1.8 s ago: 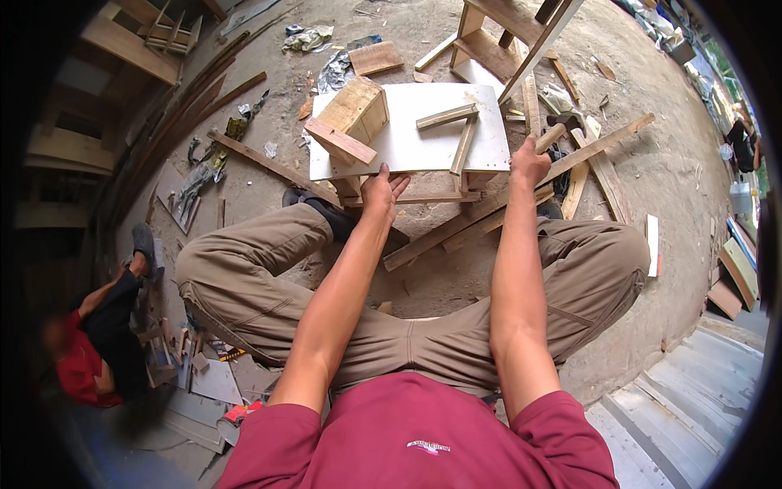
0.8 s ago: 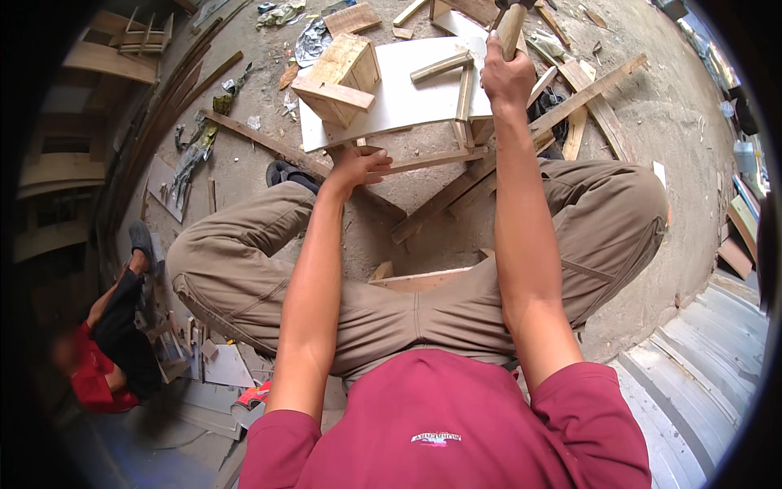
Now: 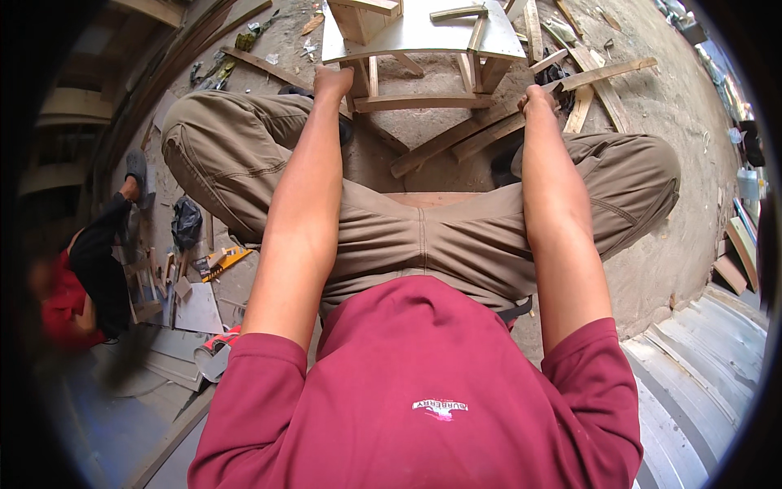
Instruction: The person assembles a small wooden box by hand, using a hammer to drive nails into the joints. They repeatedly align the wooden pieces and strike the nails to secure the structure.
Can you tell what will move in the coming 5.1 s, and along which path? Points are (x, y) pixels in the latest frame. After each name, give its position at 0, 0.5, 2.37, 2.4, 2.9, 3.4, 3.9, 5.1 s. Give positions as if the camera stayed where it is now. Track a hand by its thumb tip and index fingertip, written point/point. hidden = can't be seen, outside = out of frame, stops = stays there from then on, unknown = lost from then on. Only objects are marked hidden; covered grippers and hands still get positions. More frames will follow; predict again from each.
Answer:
claw hammer with wooden handle: (536, 69) (519, 116) stops
long reddish wooden strip: hidden hidden (418, 91) (419, 92) (420, 93) (407, 83) (393, 80) (380, 91)
left hand: (350, 68)/(320, 67) (331, 43)/(323, 54) (317, 77)/(333, 75) (323, 79)/(338, 80) (341, 76)/(339, 81) (339, 56)/(336, 56) (337, 61)/(341, 66) (335, 58)/(337, 63)
right hand: (531, 92)/(531, 91) (489, 92)/(496, 86) (439, 97)/(438, 111) (441, 98)/(441, 112) (440, 102)/(444, 109) (403, 91)/(405, 97) (384, 74)/(391, 73) (377, 68)/(382, 62)

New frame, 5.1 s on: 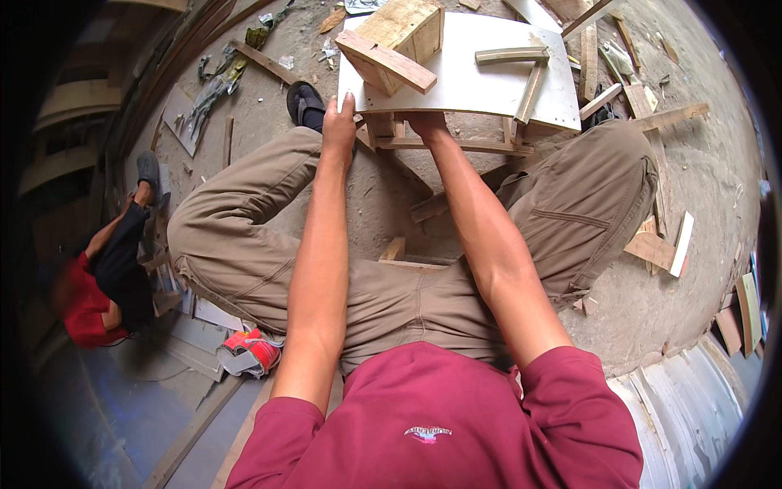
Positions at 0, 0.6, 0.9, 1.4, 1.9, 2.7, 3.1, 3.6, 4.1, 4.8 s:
small wooden table with white top: (458, 73) (457, 72) (458, 72) (457, 70) (461, 70) (458, 67) (460, 69) (458, 48) (459, 40) (458, 48)
long reddish wooden strip: (400, 127) (400, 128) (400, 126) (399, 126) (400, 123) (401, 119) (423, 125) (443, 110) (443, 105) (399, 101)
left hand: (348, 94)/(351, 93) (354, 93)/(352, 92) (354, 91)/(357, 91) (354, 92)/(354, 91) (335, 108)/(360, 106) (365, 106)/(370, 112) (395, 112)/(376, 101) (384, 80)/(366, 72) (382, 73)/(367, 72) (387, 82)/(372, 82)
right hand: (398, 99)/(404, 91) (399, 105)/(404, 89) (411, 93)/(410, 85) (406, 90)/(406, 84) (402, 107)/(401, 104) (422, 105)/(420, 113) (423, 126)/(420, 133) (443, 123)/(438, 133) (442, 113)/(437, 123) (404, 92)/(396, 96)

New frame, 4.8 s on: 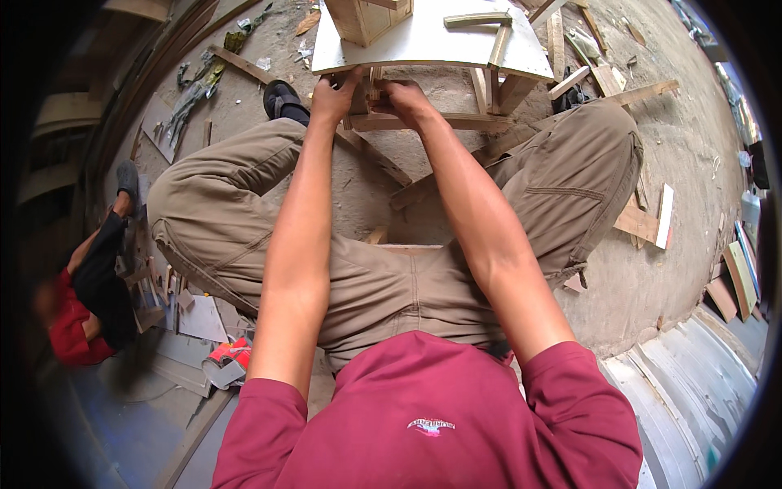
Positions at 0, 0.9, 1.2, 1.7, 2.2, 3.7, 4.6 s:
small wooden table with white top: (428, 37) (430, 56) (428, 54) (428, 55) (428, 57) (427, 56) (420, 53)
long reddish wooden strip: (374, 90) (373, 102) (371, 101) hidden hidden (393, 116) (421, 131)
left hand: (361, 70)/(346, 74) (341, 88)/(341, 96) (330, 84)/(333, 89) (336, 87)/(338, 92) (362, 103)/(349, 94) (377, 137)/(376, 147) (382, 117)/(379, 125)
right hand: (378, 81)/(371, 86) (381, 80)/(372, 85) (373, 85)/(369, 87) (372, 81)/(370, 81) (374, 79)/(368, 82) (388, 152)/(407, 154) (433, 154)/(437, 153)

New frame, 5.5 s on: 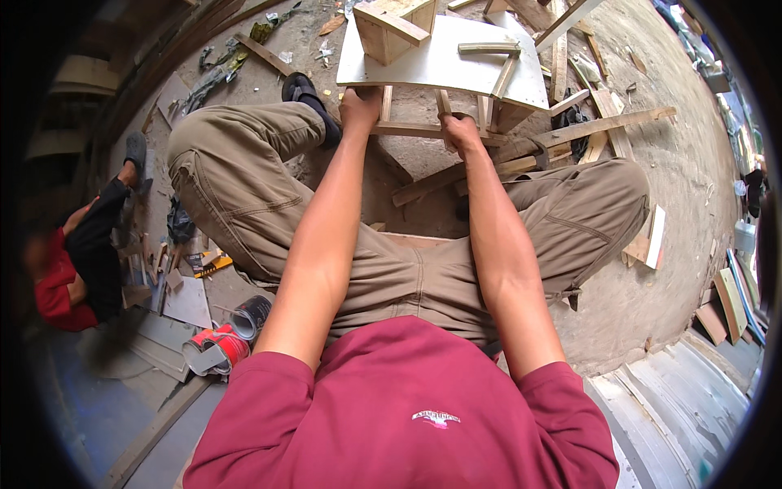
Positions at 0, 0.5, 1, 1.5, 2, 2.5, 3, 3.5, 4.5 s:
claw hammer with wooden handle: (520, 164) (520, 164) (520, 164) (520, 164) (520, 164) (520, 164) (520, 164) (520, 164) (498, 168)
long reddish wooden strip: (446, 117) (434, 106) (470, 151) (525, 161) (580, 92) (536, 59) (532, 57) (530, 65) (530, 65)
short wooden strip with nails: (489, 49) (489, 49) (489, 49) (489, 49) (489, 49) (489, 49) (489, 49) (489, 49) (472, 47)
left hand: (384, 85)/(359, 91) (387, 98)/(368, 101) (428, 149)/(411, 146) (427, 162)/(415, 158) (434, 150)/(422, 146) (418, 152)/(406, 147) (422, 156)/(410, 152) (425, 152)/(412, 148) (467, 54)/(465, 43)
right hand: (440, 114)/(444, 124) (428, 116)/(439, 120) (483, 166)/(486, 167) (531, 187)/(537, 189) (583, 113)/(567, 113) (529, 75)/(539, 78) (533, 72)/(536, 77) (561, 112)/(553, 120) (506, 160)/(510, 166)

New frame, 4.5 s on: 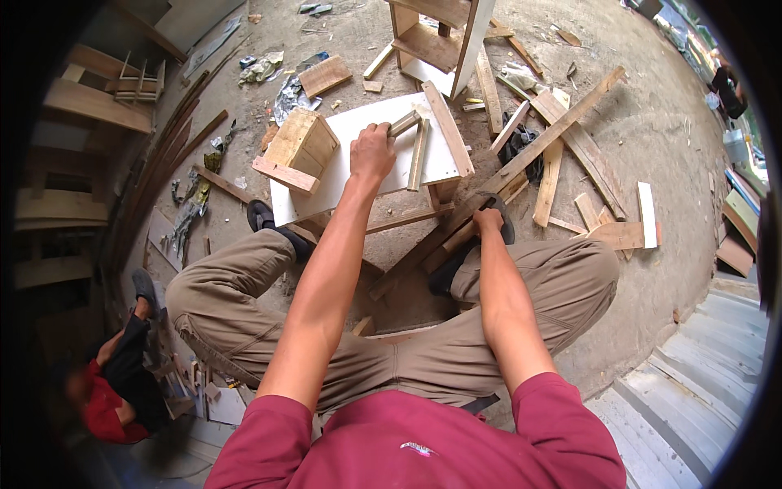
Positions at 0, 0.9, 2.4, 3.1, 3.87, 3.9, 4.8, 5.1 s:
claw hammer with wooden handle: (466, 230) (376, 138) (373, 155) (367, 162) (359, 168) (355, 167) (349, 176) (335, 152)
short wooden strip with nails: (395, 128) (368, 177) (370, 176) (371, 175) (371, 174) (371, 174) (375, 175) (377, 161)
left hand: (392, 139)/(387, 128) (377, 177)/(372, 168) (380, 176)/(375, 167) (382, 176)/(377, 167) (381, 176)/(377, 168) (381, 176)/(377, 168) (381, 176)/(376, 166) (379, 160)/(380, 150)
right hand: (477, 213)/(484, 215) (407, 130)/(410, 132) (424, 128)/(416, 150) (417, 132)/(416, 152) (396, 142)/(401, 164) (396, 141)/(401, 162) (385, 153)/(405, 168) (397, 125)/(414, 136)

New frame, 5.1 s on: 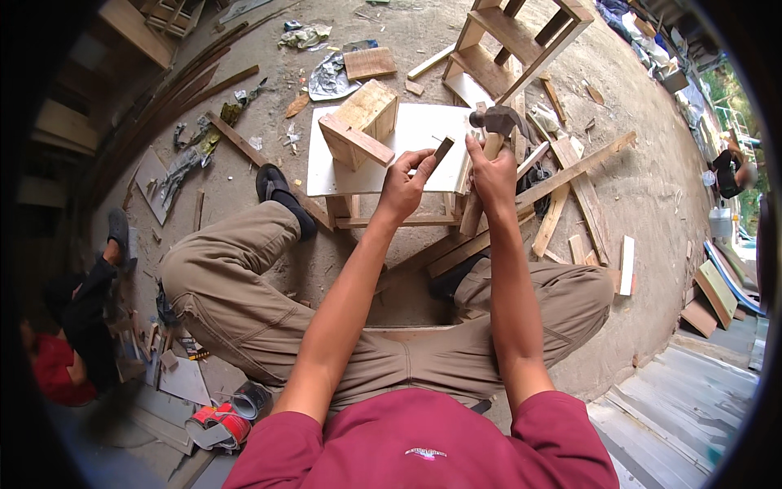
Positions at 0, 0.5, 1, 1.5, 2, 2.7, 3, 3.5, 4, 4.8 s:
claw hammer with wooden handle: (491, 150) (497, 147) (490, 144) (499, 144) (499, 144) (460, 127) (460, 128) (461, 126) stops
small wooden drawer box: (360, 123) (360, 123) (360, 123) (364, 121) (384, 148) (379, 155) stops
short wooden strip with nails: (433, 161) (456, 167) (436, 107) (452, 100) (449, 109) (413, 112) stops
left hand: (433, 161)/(432, 152) (462, 157)/(446, 141) (438, 94)/(422, 96) (360, 93)/(343, 95) (384, 129)/(377, 135) (361, 119)/(358, 120) (381, 111)/(381, 93) (383, 116)/(381, 98) stops
right hand: (466, 136)/(474, 150) (468, 144)/(481, 143) (456, 140)/(473, 136) (488, 127)/(477, 139) (487, 130)/(480, 140) (439, 123)/(443, 129) (440, 123)/(442, 129) (440, 120)/(444, 127) stops

